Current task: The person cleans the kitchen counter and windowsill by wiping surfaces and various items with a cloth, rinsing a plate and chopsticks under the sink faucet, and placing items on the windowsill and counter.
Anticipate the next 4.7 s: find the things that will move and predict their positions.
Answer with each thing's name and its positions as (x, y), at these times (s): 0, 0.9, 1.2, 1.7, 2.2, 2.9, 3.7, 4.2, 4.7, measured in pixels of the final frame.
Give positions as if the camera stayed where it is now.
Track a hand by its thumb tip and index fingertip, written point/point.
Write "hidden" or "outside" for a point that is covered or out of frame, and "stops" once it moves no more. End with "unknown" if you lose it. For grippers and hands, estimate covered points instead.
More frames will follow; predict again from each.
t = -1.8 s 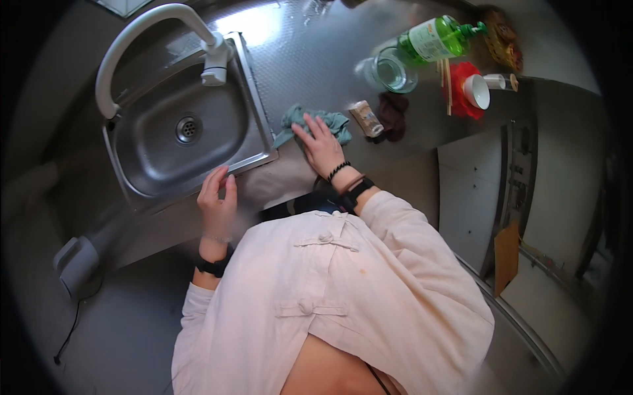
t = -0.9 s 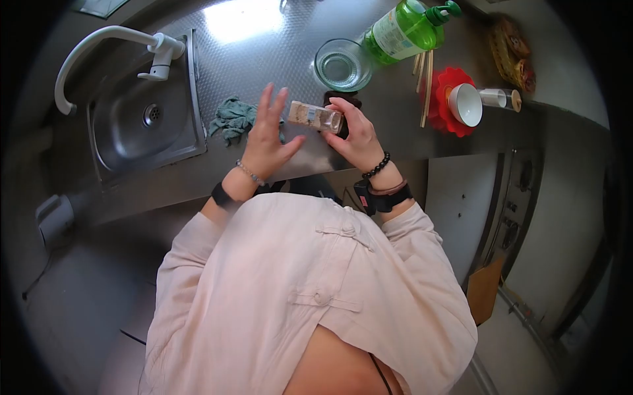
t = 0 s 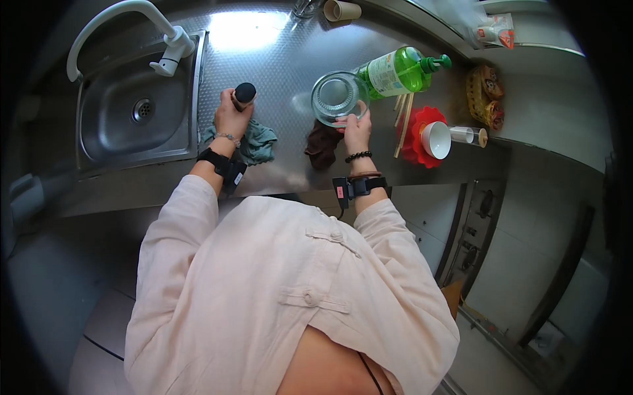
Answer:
clear glass bowl: (338, 98) (184, 106) (169, 115) outside outside outside stops
green dish soap pump bottle: (394, 73) (394, 73) (394, 73) (394, 73) (394, 73) (394, 73) (398, 71) outside outside
left hand: (252, 103)/(235, 91) (176, 126)/(170, 103) (155, 132)/(155, 114) (138, 167)/(129, 157) (149, 172)/(130, 163) (150, 170)/(129, 161) (180, 158)/(158, 153) stops
right hand: (351, 115)/(356, 101) (220, 114)/(220, 78) (194, 123)/(197, 82) outside outside outside (420, 54)/(427, 58) unknown

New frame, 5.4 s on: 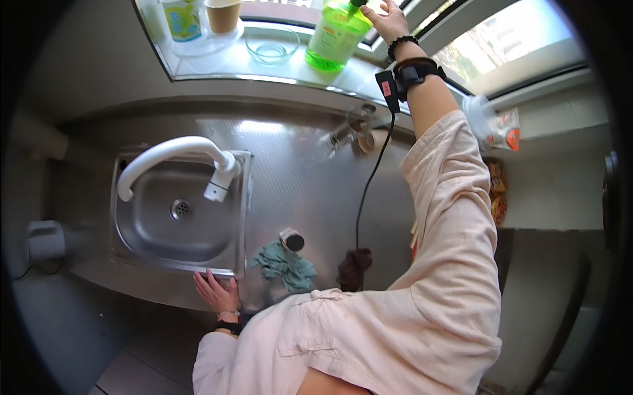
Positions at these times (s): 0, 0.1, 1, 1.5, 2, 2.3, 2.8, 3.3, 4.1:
clear glass mug with utensils: (350, 127) (350, 127) (350, 127) (355, 127) (372, 70) (370, 64) hidden hidden hidden
dark brown cloth: (354, 269) (354, 269) (354, 269) (354, 269) (354, 269) (354, 269) (354, 269) (352, 274) (382, 250)
right hand: (362, 12)/(373, 6) (372, 39)/(376, 40) (355, 138)/(355, 135) (369, 133)/(373, 133) (379, 67)/(383, 68) (378, 63)/(380, 61) (418, 212)/(420, 199) (356, 291)/(366, 272) (385, 269)/(394, 255)

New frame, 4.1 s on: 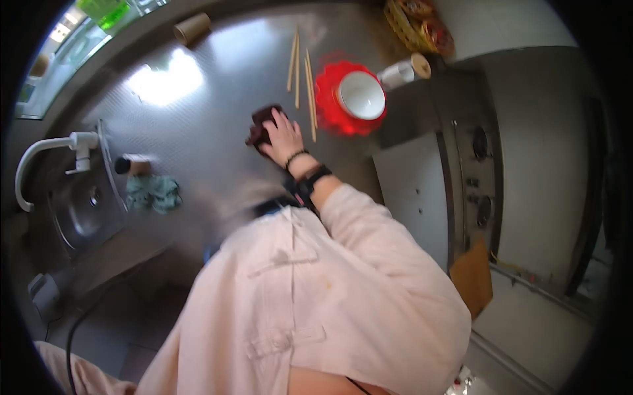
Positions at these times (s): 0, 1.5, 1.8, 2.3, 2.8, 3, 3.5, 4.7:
dark brown cloth: (265, 128) (261, 140) (259, 138) (258, 134) (256, 130) (255, 126) (267, 134) (247, 87)
brown paper cup: (193, 29) (248, 17) (269, 11) (261, 12) stops
bunch of wooden chopsticks: (303, 81) (303, 81) (303, 81) (308, 78) (307, 66) (294, 63) (212, 65) (224, 107)
left hand: (140, 180)/(126, 161) (248, 18)/(242, 18) (282, 29)/(277, 24) (300, 93)/(287, 72) (310, 92)/(300, 66) (297, 88)/(289, 67) (226, 63)/(224, 79) (186, 143)/(205, 149)
right hand: (263, 147)/(266, 125) (263, 149)/(266, 127) (263, 148)/(266, 126) (264, 147)/(266, 127) (261, 154)/(266, 134) (261, 154)/(267, 131) (262, 147)/(265, 124) (241, 69)/(230, 73)

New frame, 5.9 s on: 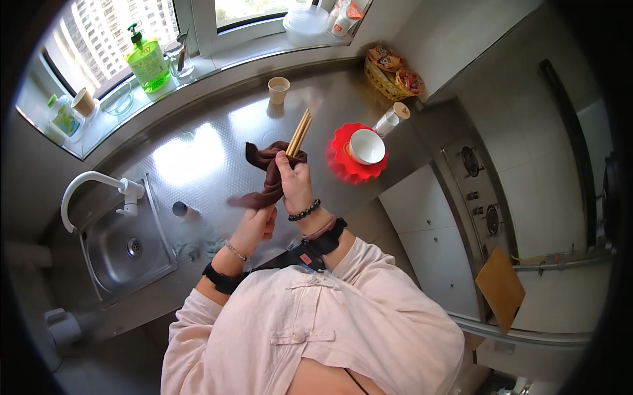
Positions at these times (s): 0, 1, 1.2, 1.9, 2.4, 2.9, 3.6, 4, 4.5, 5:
dark brown cloth: (271, 173) (312, 129) (251, 167) (261, 207) (276, 199) (263, 189) stops
bunch of wooden chopsticks: (289, 156) (243, 151) (255, 151) (214, 175) (173, 180) (210, 199) (318, 174) (332, 164) (291, 143) (214, 296)
red scalloped plate: (356, 153) (356, 153) (356, 153) (356, 153) (356, 153) (356, 153) (356, 153) (358, 151) (319, 123) (204, 217)
white bowl: (366, 147) (366, 147) (366, 147) (366, 147) (366, 147) (366, 147) (364, 149) (358, 149) (405, 157) (344, 161)
left hand: (271, 196)/(271, 212) (229, 193)/(244, 211) (253, 193)/(266, 209) (189, 131)/(208, 149) (135, 154)/(157, 173) (200, 175)/(214, 192) (324, 158)/(323, 159) (346, 165)/(341, 171) (296, 145)/(293, 149) (197, 275)/(198, 276)
right hand: (279, 152)/(274, 156) (330, 123)/(300, 119) (253, 156)/(245, 149) (253, 211)/(245, 189) (262, 188)/(262, 187) (244, 218)/(245, 204) (383, 150)/(384, 151) (370, 156)/(366, 154) (411, 166)/(406, 161) (355, 172)/(348, 168)

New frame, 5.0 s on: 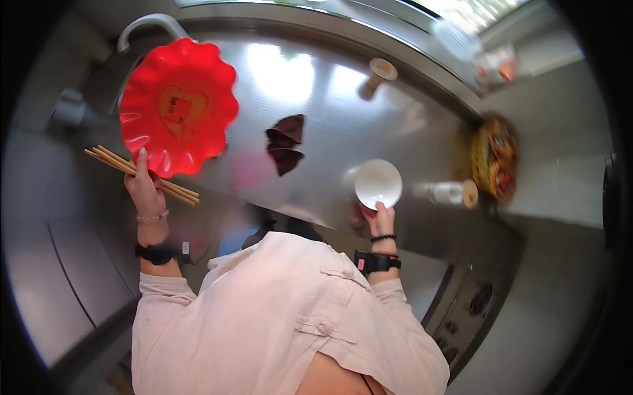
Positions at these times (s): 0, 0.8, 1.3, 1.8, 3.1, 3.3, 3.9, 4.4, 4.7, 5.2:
bunch of wooden chopsticks: (142, 175) (112, 141) (106, 139) (109, 122) (120, 99) (121, 91) (126, 88) (121, 84) (110, 90) (89, 104)
red scalloped plate: (179, 108) (106, 107) (104, 104) (116, 93) (126, 83) (125, 78) (128, 79) (127, 71) (116, 71) (106, 81)
white bowl: (378, 185) (373, 173) stops
left hand: (146, 148)/(147, 150) (111, 129)/(110, 132) (107, 127)/(107, 130) (114, 113)/(114, 113) (122, 97)/(127, 84) (125, 87)/(130, 76) (131, 84)/(136, 75) (123, 82)/(128, 71) (108, 90)/(110, 78) (94, 99)/(96, 105)
right hand: (376, 203)/(375, 194) (317, 181)/(345, 192) (161, 83)/(169, 73) (170, 69)/(175, 66) (168, 63)/(172, 64) (167, 63)/(171, 65) (166, 71)/(169, 68) (169, 66)/(173, 66) (173, 67)/(180, 66) (165, 120)/(170, 119)

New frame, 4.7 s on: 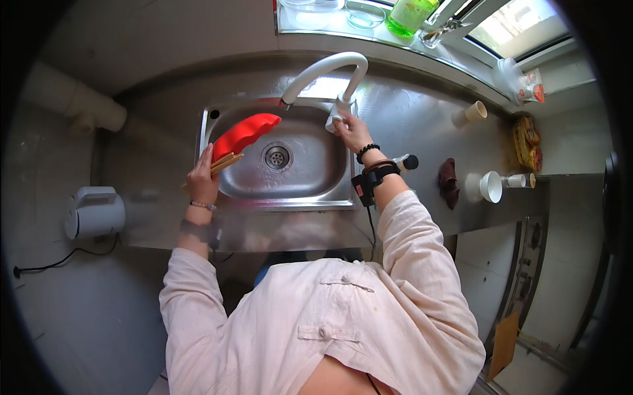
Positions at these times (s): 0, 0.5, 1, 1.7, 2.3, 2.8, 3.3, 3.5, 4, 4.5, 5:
dark brown cloth: (449, 183) (449, 183) (450, 184) (488, 238) (494, 236) (486, 238) (518, 271) (519, 270) (521, 268) (524, 246) (543, 246)
bunch of wooden chopsticks: (218, 167) (165, 197) (306, 253) (458, 238) (476, 228) (484, 223) (517, 230) (511, 224) (521, 237) (519, 235) (528, 240)
red scalloped plate: (244, 135) (196, 152) (338, 191) (481, 226) (495, 234) (502, 233) (526, 249) (525, 254) (521, 251) (529, 245) (522, 257)
left hand: (211, 167)/(211, 147) (176, 186)/(177, 194) (311, 232)/(309, 233) (463, 234)/(463, 234) (479, 232)/(482, 230) (491, 225)/(496, 220) (531, 233)/(523, 227) (524, 227)/(517, 219) (530, 236)/(527, 239) (525, 237)/(526, 234) (530, 248)/(522, 249)
right hand: (334, 123)/(335, 120) (387, 196)/(383, 192) (439, 191)/(441, 189) (495, 237)/(501, 227) (497, 241)/(503, 229) (490, 243)/(493, 237) (514, 270)/(519, 260) (530, 280)/(530, 264) (527, 270)/(526, 256) (522, 251)/(535, 245) (545, 249)/(550, 240)

